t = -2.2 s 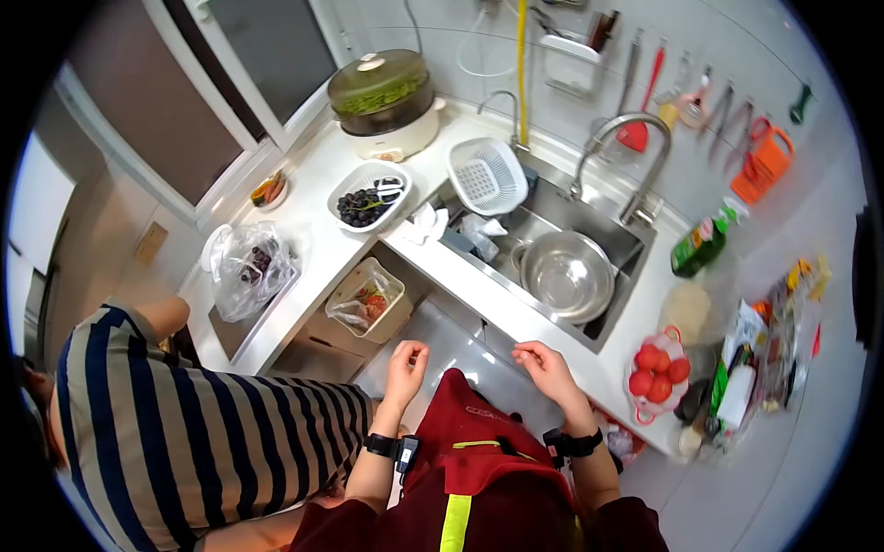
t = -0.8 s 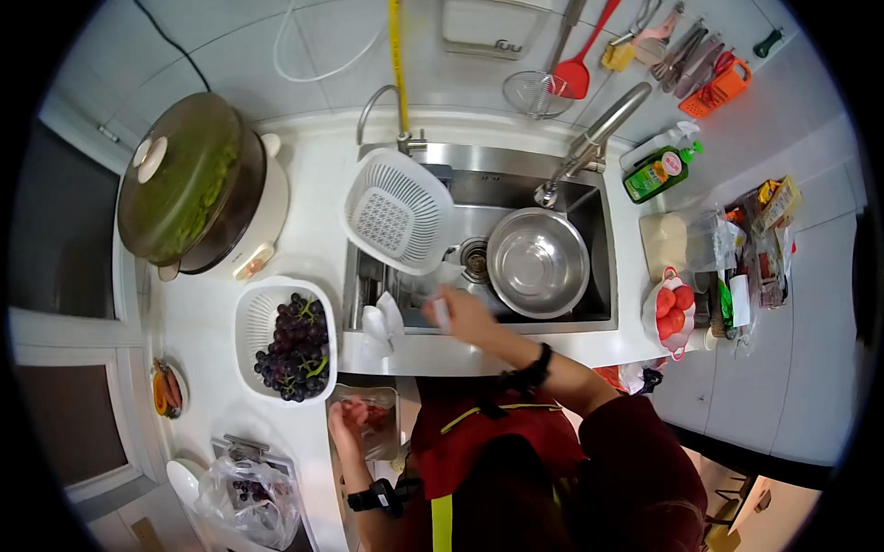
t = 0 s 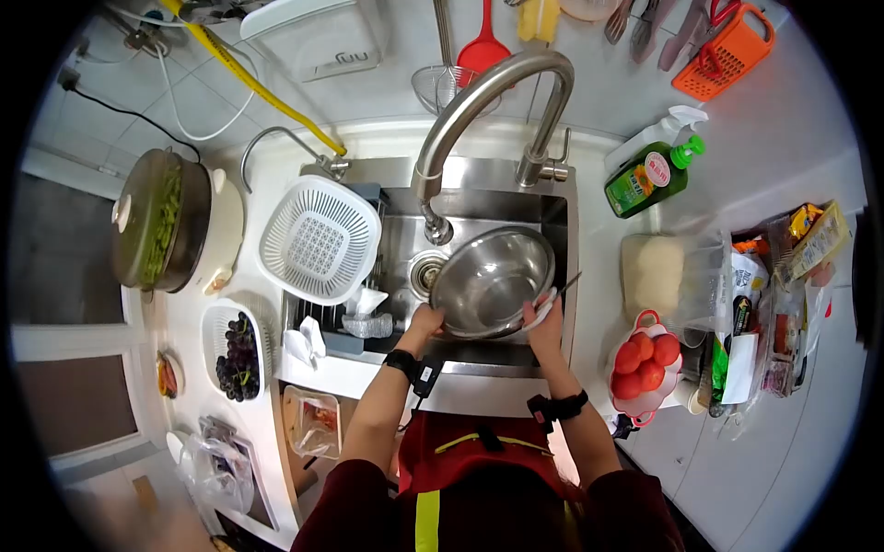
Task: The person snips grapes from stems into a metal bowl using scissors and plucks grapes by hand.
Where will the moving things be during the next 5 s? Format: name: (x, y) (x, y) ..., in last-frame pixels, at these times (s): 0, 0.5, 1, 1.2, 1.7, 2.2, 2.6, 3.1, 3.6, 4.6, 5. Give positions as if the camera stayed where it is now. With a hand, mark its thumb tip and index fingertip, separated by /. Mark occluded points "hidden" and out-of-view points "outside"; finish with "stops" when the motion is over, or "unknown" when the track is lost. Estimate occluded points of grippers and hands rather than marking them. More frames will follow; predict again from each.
white-handled scissors: (547, 302) (517, 320) (638, 345) (629, 366) (552, 395) (564, 413) (533, 410) (517, 399) (516, 356) (233, 394) (208, 398)
large metal bowl: (492, 283) (536, 276) (530, 311) (518, 326) (451, 355) (473, 341) (397, 343) (400, 300) (405, 273) (187, 377) (178, 406)
white paper towel: (304, 342) (304, 342) (304, 342) (304, 342) (304, 342) (309, 341) (284, 336) (294, 393) (301, 425) (300, 435) (300, 435)
left hand: (443, 307)/(439, 315) (507, 340)/(506, 350) (469, 352)/(472, 352) (448, 361)/(451, 361) (372, 395)/(369, 386) (313, 360)/(309, 353) (282, 378)/(294, 338) (359, 371)/(389, 366) (284, 429)/(287, 416) (215, 425)/(209, 421) (223, 438)/(221, 434)
right hand: (525, 304)/(538, 301) (501, 327)/(521, 317) (594, 346)/(612, 339) (594, 366)/(613, 358) (522, 393)/(530, 396) (528, 408)/(533, 415) (494, 402)/(502, 411) (476, 390)/(484, 381) (479, 349)/(493, 351) (221, 403)/(227, 400) (200, 412)/(206, 411)

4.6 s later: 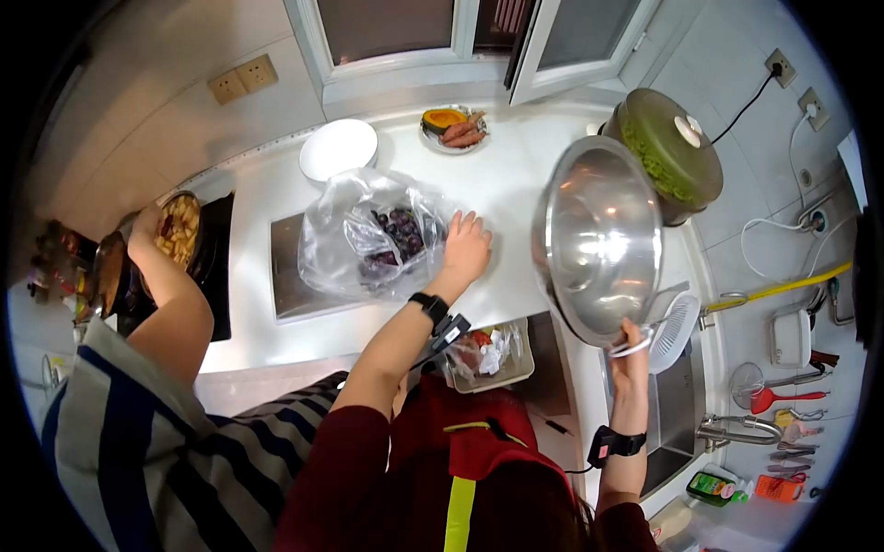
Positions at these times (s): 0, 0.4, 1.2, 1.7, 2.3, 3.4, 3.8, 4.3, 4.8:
white-handled scissors: (642, 339) (596, 282) (598, 263) (570, 266) (557, 296) (644, 310) (658, 285) (676, 239) (630, 312)
large metal bowl: (599, 241) (529, 203) (526, 194) (476, 256) (475, 286) stops
steel cutting board: (352, 262) (351, 251) (347, 253) (326, 246) stops
clear plastic bag of grapes: (376, 237) (355, 236) (350, 251) (320, 255) stops
dark grape bunch with long green stem: (577, 287) (577, 287) (577, 287) (577, 287) (577, 287) (577, 287) (579, 267) (586, 270) (580, 230)
left hand: (486, 247)/(485, 234) (431, 238)/(427, 230) (451, 246)/(449, 243) (415, 231)/(429, 232) (413, 244)/(417, 240) (544, 274)/(551, 259) (597, 307)/(599, 303) (595, 279)/(599, 272) (580, 211)/(579, 207)
right hand: (626, 322)/(627, 328) (575, 268)/(576, 277) (576, 249)/(575, 255) (548, 274)/(546, 271) (541, 302)/(538, 295) (629, 305)/(628, 309) (653, 270)/(636, 279) (670, 222)/(657, 235) (612, 317)/(610, 316)

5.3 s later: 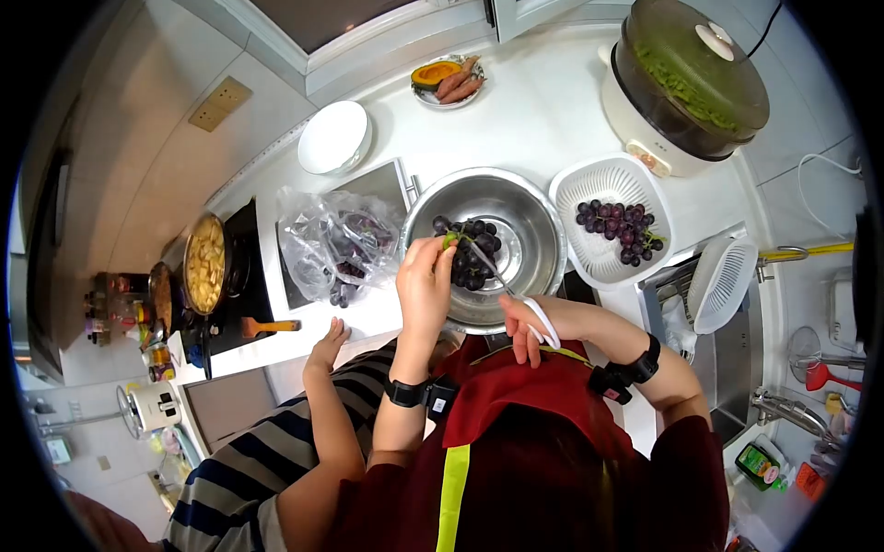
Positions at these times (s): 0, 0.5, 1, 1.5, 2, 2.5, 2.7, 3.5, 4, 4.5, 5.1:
white-handled scissors: (525, 304) (500, 307) (528, 297) (535, 326) (519, 319) (503, 300) (502, 298) (521, 217) (453, 244) (594, 188) (725, 242)
dark grape bunch with long green stem: (468, 251) (464, 263) (457, 263) (461, 273) (460, 265) (467, 255) (468, 254) (466, 255) (463, 271) (462, 253) (619, 222)
small grape cluster: hidden hidden hidden hidden hidden hidden hidden hidden hidden (540, 200) (691, 232)
left hand: (452, 249)/(450, 242) (442, 266)/(442, 258) (430, 266)/(430, 260) (422, 265)/(423, 259) (437, 266)/(439, 257) (440, 257)/(440, 251) (439, 254)/(439, 248) (443, 254)/(442, 247) (440, 262)/(437, 253) (434, 246)/(430, 237) (610, 198)/(609, 188)
right hand: (503, 293)/(515, 337) (475, 295)/(498, 342) (506, 292)/(527, 328) (518, 341)/(548, 302) (494, 304)/(516, 358) (474, 287)/(508, 337) (472, 299)/(517, 332) (502, 230)/(511, 246) (475, 245)/(467, 237) (558, 204)/(574, 192) (705, 235)/(709, 238)

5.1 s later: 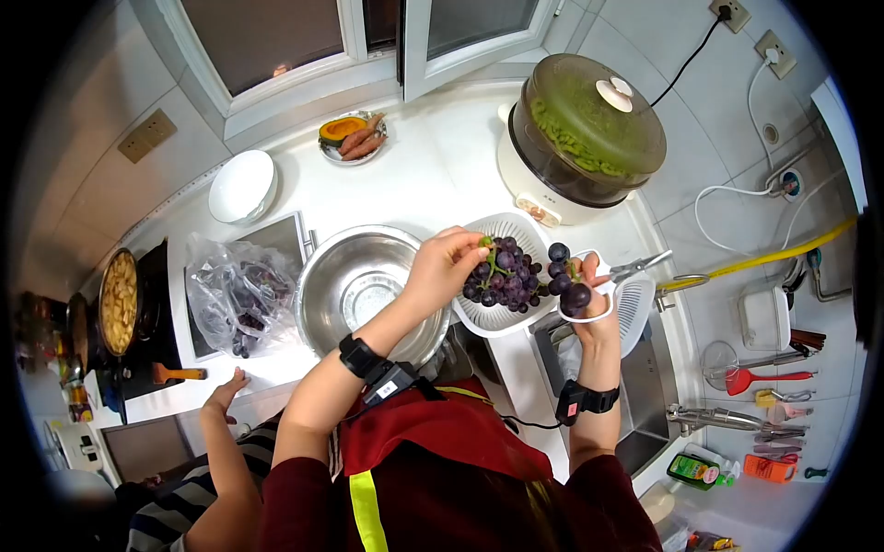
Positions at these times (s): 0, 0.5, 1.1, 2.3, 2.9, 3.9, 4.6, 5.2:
white-handled scissors: (602, 283) (565, 287) (438, 306) (394, 349) (394, 349) (402, 329) (391, 353) (383, 355)
dark grape bunch with long green stem: (501, 273) (487, 295) (472, 273) stops
small grape cluster: (566, 277) (516, 261) (401, 295) (346, 316) (346, 319) (320, 319) (306, 313) (318, 309)
left hand: (485, 253)/(485, 243) (478, 279)/(484, 271) (382, 296)/(383, 292) (340, 322)/(339, 320) (340, 324)/(340, 323) (301, 317)/(315, 308) (295, 323)/(297, 312) (310, 316)/(310, 312)
right hand: (579, 279)/(587, 280) (525, 282)/(547, 280) (416, 305)/(430, 298) (375, 357)/(416, 370) (373, 356)/(417, 368) (372, 328)/(377, 337) (364, 360)/(387, 375) (366, 364)/(397, 394)

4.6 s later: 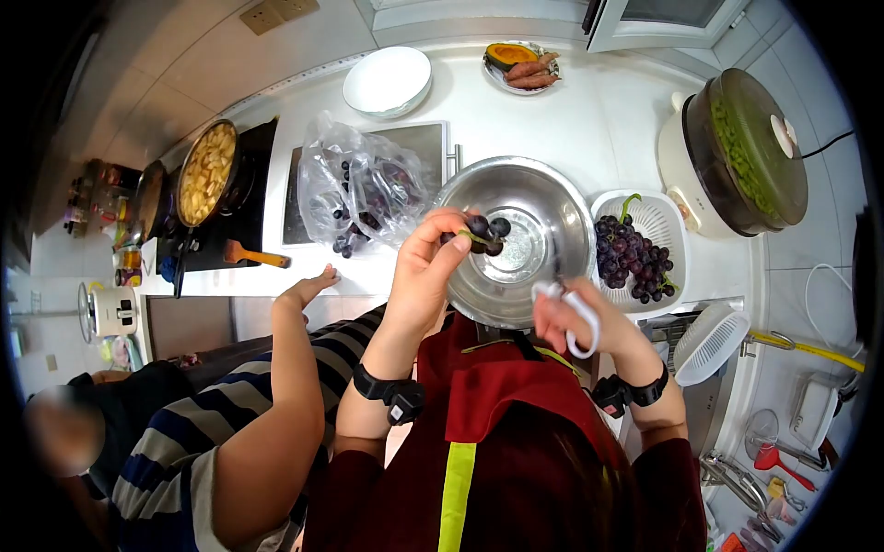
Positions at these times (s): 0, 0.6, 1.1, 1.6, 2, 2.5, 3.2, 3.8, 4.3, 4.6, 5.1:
white-handled scissors: (566, 309) (539, 305) (541, 304) (548, 302) (546, 299) (530, 296) (531, 299) (537, 299) (525, 302) (549, 315) (608, 347)
small grape cluster: (481, 233) (487, 232) (489, 241) (490, 244) (486, 239) (497, 238) (498, 232) (501, 233) (494, 247) hidden hidden
left hand: (464, 241)/(469, 229) (474, 237)/(477, 233) (482, 247)/(481, 239) (483, 243)/(486, 244) (472, 232)/(481, 234) (480, 243)/(485, 241) (486, 243)/(489, 236) (489, 244)/(491, 236) (494, 252)/(496, 243) (481, 252)/(484, 249) (523, 349)/(526, 352)
right hand: (539, 308)/(548, 329) (523, 310)/(534, 350) (527, 298)/(540, 344) (535, 287)/(545, 334) (541, 280)/(541, 334) (525, 278)/(526, 334) (529, 279)/(525, 337) (537, 274)/(529, 338) (520, 286)/(531, 338) (544, 297)/(544, 347) (592, 343)/(611, 344)

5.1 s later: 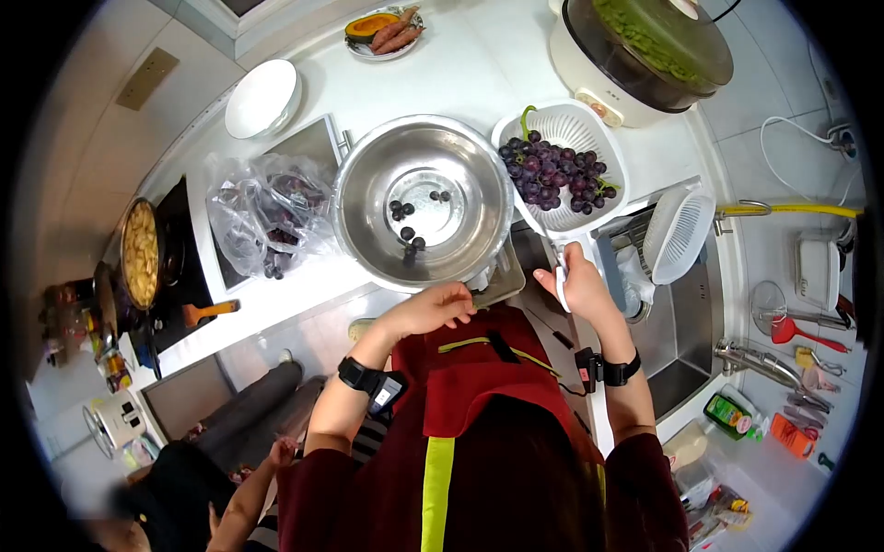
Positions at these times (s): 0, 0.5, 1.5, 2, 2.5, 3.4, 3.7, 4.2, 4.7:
white-handled scissors: (559, 272) (589, 282) (620, 293) (622, 284) (614, 271) (446, 271) (471, 266) (509, 255) (511, 259)
purple grape bunch: (584, 182) (584, 182) (586, 188) (595, 177) (589, 104) (410, 209) (424, 215) (421, 202) (431, 206)
left hand: (467, 305)/(472, 307) (483, 293)/(474, 289) (602, 188)/(608, 185) (596, 160)/(603, 159) (577, 87)/(567, 79) (391, 199)/(379, 200) (403, 199)/(396, 196) (393, 189)/(391, 185) (416, 204)/(410, 195)
right hand: (540, 274)/(563, 268) (574, 287)/(590, 273) (609, 289)/(619, 287) (612, 282)/(622, 279) (601, 271)/(613, 263) (417, 270)/(443, 292) (445, 260)/(470, 287) (487, 243)/(512, 285) (489, 236)/(508, 295)

